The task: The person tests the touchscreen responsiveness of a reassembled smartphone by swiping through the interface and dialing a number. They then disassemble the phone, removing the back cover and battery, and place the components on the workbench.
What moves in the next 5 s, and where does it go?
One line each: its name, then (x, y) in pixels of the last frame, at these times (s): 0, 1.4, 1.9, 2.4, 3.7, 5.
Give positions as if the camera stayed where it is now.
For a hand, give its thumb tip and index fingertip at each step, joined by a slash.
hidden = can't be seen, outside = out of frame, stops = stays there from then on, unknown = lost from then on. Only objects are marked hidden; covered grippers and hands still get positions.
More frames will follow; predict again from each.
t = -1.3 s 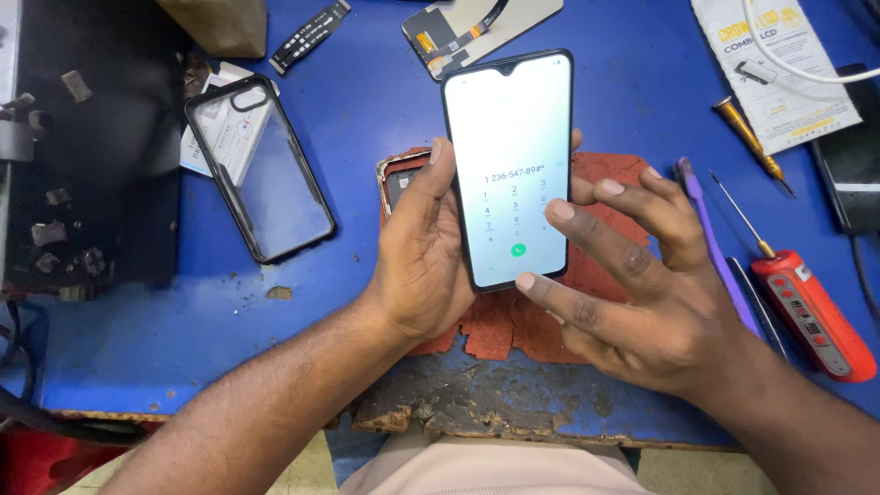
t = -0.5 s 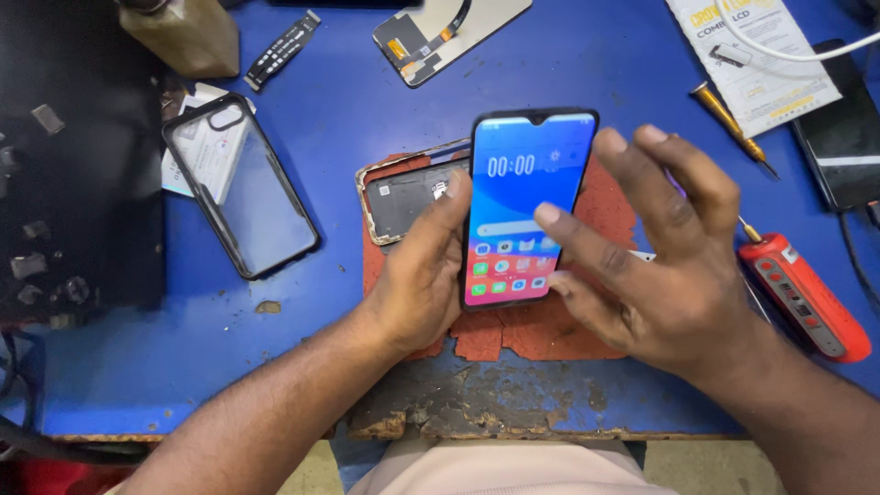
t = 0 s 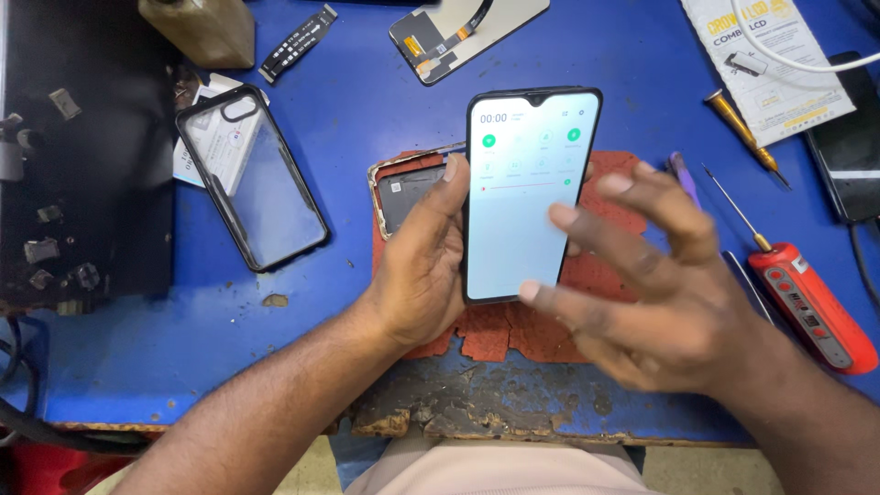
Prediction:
black smartphone with lit screen: (527, 197) (501, 184) (502, 185) (504, 187) (530, 216) (524, 215)
left hand: (449, 162)/(544, 159) (417, 143)/(507, 144) (420, 151)/(521, 154) (423, 153)/(523, 162) (465, 178)/(559, 203) (460, 173)/(543, 177)
right hand: (561, 305)/(529, 301) (574, 305)/(531, 299) (561, 325)/(512, 311) (539, 336)/(494, 323) (589, 247)/(595, 188) (569, 278)/(567, 220)

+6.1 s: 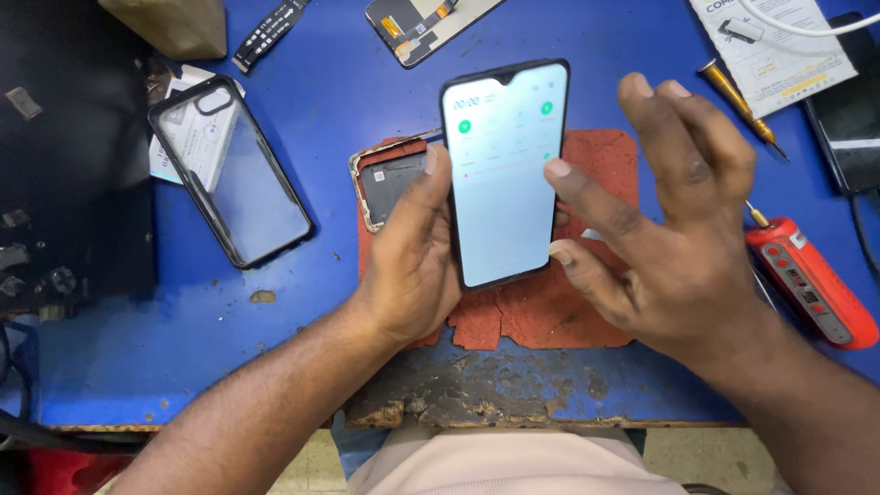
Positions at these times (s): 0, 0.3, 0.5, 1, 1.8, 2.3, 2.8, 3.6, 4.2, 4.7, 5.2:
black smartphone with lit screen: (505, 176) (506, 176) (513, 181) (524, 189) (523, 189) (501, 174) (506, 181) (526, 211) (521, 209) (516, 199) (518, 202)
left hand: (429, 157)/(525, 153) (429, 159)/(511, 148) (437, 166)/(511, 148) (451, 167)/(535, 156) (453, 166)/(544, 162) (422, 150)/(532, 149) (428, 148)/(518, 146) (464, 172)/(547, 183) (458, 172)/(536, 175) (440, 166)/(525, 162) (448, 163)/(557, 176)
right hand: (555, 251)/(554, 172) (548, 254)/(549, 169) (531, 257)/(535, 174) (508, 281)/(490, 205) (506, 282)/(493, 210) (564, 235)/(569, 160) (533, 324)/(505, 307) (564, 243)/(593, 135) (550, 273)/(549, 200) (531, 334)/(511, 296) (554, 252)/(572, 154)

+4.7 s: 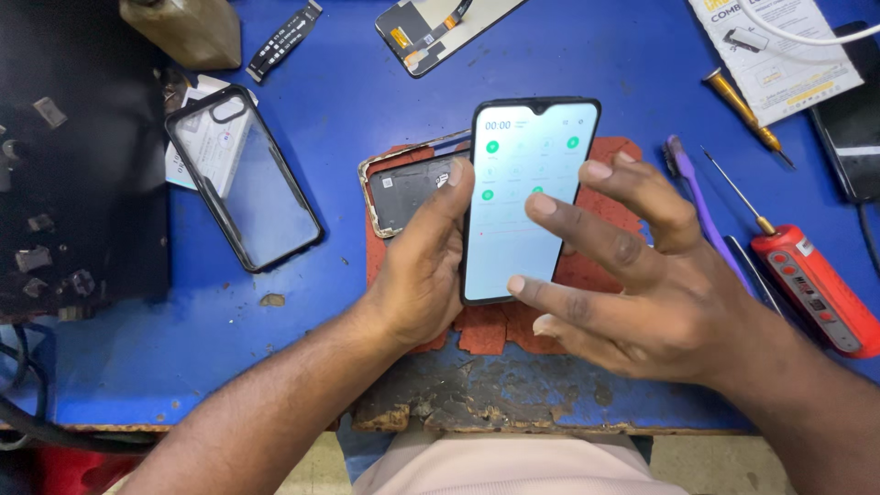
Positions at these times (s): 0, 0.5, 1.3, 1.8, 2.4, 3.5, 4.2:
black smartphone with lit screen: (524, 202) (526, 205) (535, 211) (542, 226) (527, 202) (528, 206) (541, 227)
left hand: (448, 169)/(532, 165) (457, 165)/(564, 180) (468, 175)/(543, 174) (491, 185)/(565, 211) (457, 164)/(558, 176) (462, 172)/(551, 178) (495, 192)/(559, 221)
right hand: (537, 336)/(518, 298) (561, 255)/(580, 157) (532, 293)/(522, 238) (558, 271)/(568, 185) (580, 248)/(548, 230) (550, 270)/(536, 238) (552, 271)/(546, 195)

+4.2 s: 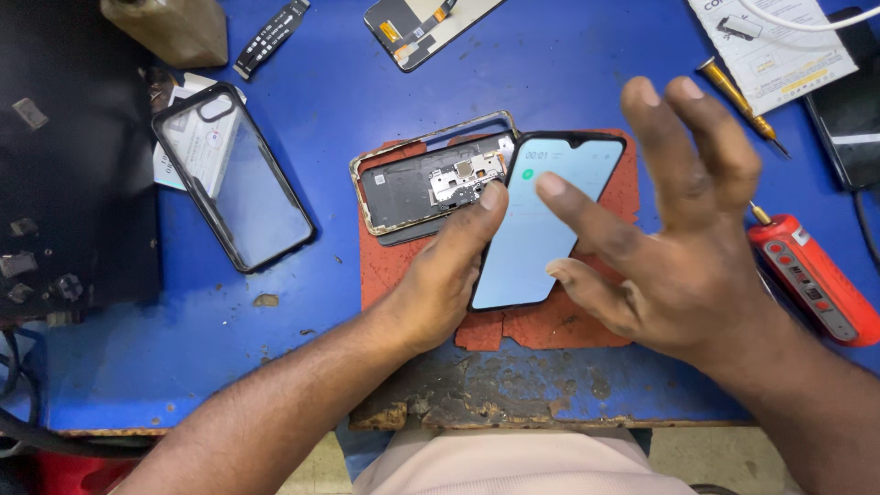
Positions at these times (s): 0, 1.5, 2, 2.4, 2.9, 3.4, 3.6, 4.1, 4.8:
black smartphone with lit screen: (540, 221) (525, 195) (511, 180) (502, 174) (526, 194) stops
left hand: (493, 186)/(559, 215) (453, 166)/(534, 166) (435, 149)/(539, 150) (421, 142)/(540, 142) (457, 161)/(535, 158) (449, 150)/(541, 155) (444, 152)/(523, 147) (447, 154)/(529, 148) (449, 158)/(525, 149)
right hand: (551, 266)/(546, 189) (552, 268)/(543, 205) (569, 249)/(545, 217) (565, 265)/(534, 241) (536, 280)/(516, 225) (582, 236)/(567, 200) (576, 243)/(557, 207) (554, 267)/(529, 222) (532, 282)/(519, 219)

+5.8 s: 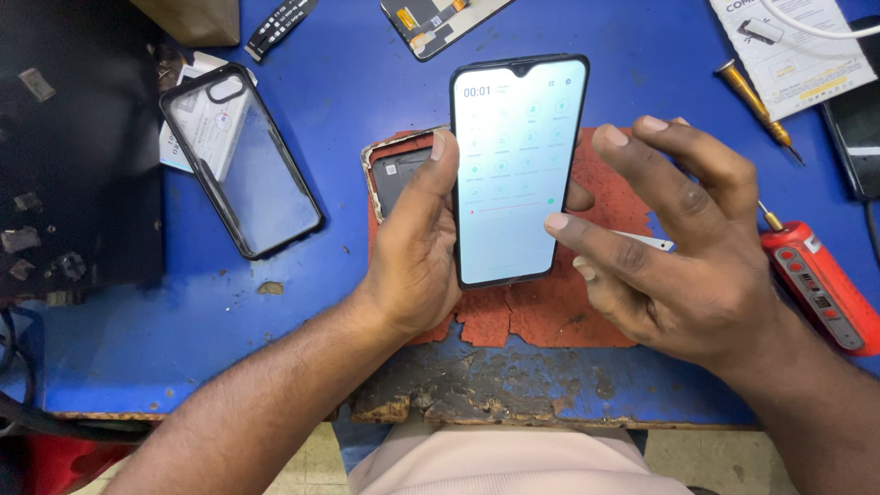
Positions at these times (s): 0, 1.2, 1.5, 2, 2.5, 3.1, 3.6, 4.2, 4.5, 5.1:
black smartphone with lit screen: (514, 172) (519, 174) (518, 175) (519, 175) (516, 175) (518, 175) (518, 176) (529, 187) (518, 176) (510, 165)
left hand: (436, 138)/(550, 140) (440, 141)/(555, 145) (440, 137)/(554, 143) (442, 139)/(558, 149) (438, 139)/(554, 148) (440, 140)/(556, 147) (438, 139)/(556, 149) (453, 156)/(540, 155) (439, 143)/(546, 154) (426, 130)/(543, 143)
right hand: (578, 241)/(554, 228) (597, 230)/(557, 216) (605, 250)/(557, 238) (606, 240)/(553, 232) (608, 249)/(557, 236) (605, 244)/(557, 238) (604, 253)/(553, 240) (569, 264)/(527, 239) (595, 231)/(557, 209) (611, 233)/(565, 227)

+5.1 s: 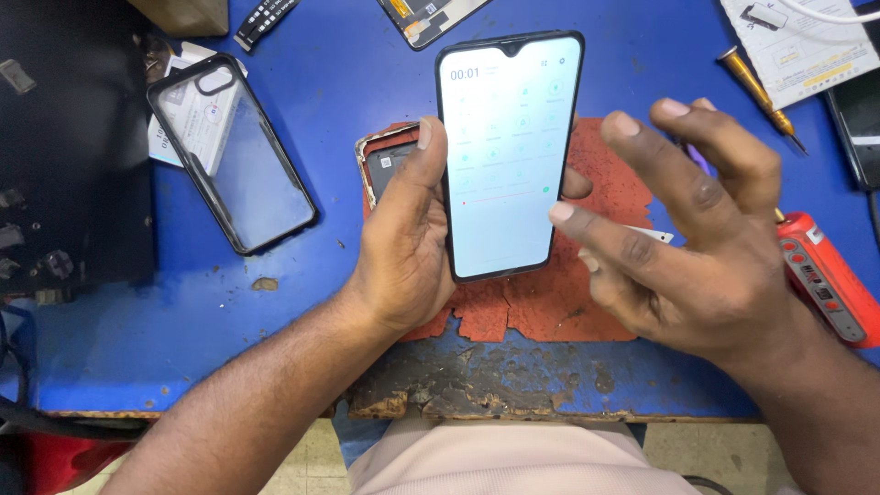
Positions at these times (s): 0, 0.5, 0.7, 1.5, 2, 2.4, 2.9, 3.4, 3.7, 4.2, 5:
black smartphone with lit screen: (506, 158) (518, 170) (515, 169) (514, 168) (512, 168) (514, 173) (523, 176) (537, 197) (556, 211) (539, 195) (510, 164)
left hand: (418, 122)/(540, 136) (437, 126)/(560, 153) (433, 133)/(543, 143) (429, 131)/(548, 142) (430, 128)/(550, 141) (435, 131)/(533, 138) (447, 138)/(528, 144) (474, 160)/(547, 167) (503, 175)/(574, 198) (481, 159)/(575, 182) (435, 125)/(546, 137)
right hand: (609, 227)/(562, 221) (583, 239)/(602, 135) (563, 250)/(572, 170) (567, 248)/(543, 215) (569, 249)/(550, 234) (524, 296)/(496, 261) (577, 237)/(568, 206) (551, 257)/(548, 185) (549, 260)/(557, 168) (570, 247)/(581, 170) (586, 258)/(555, 248)

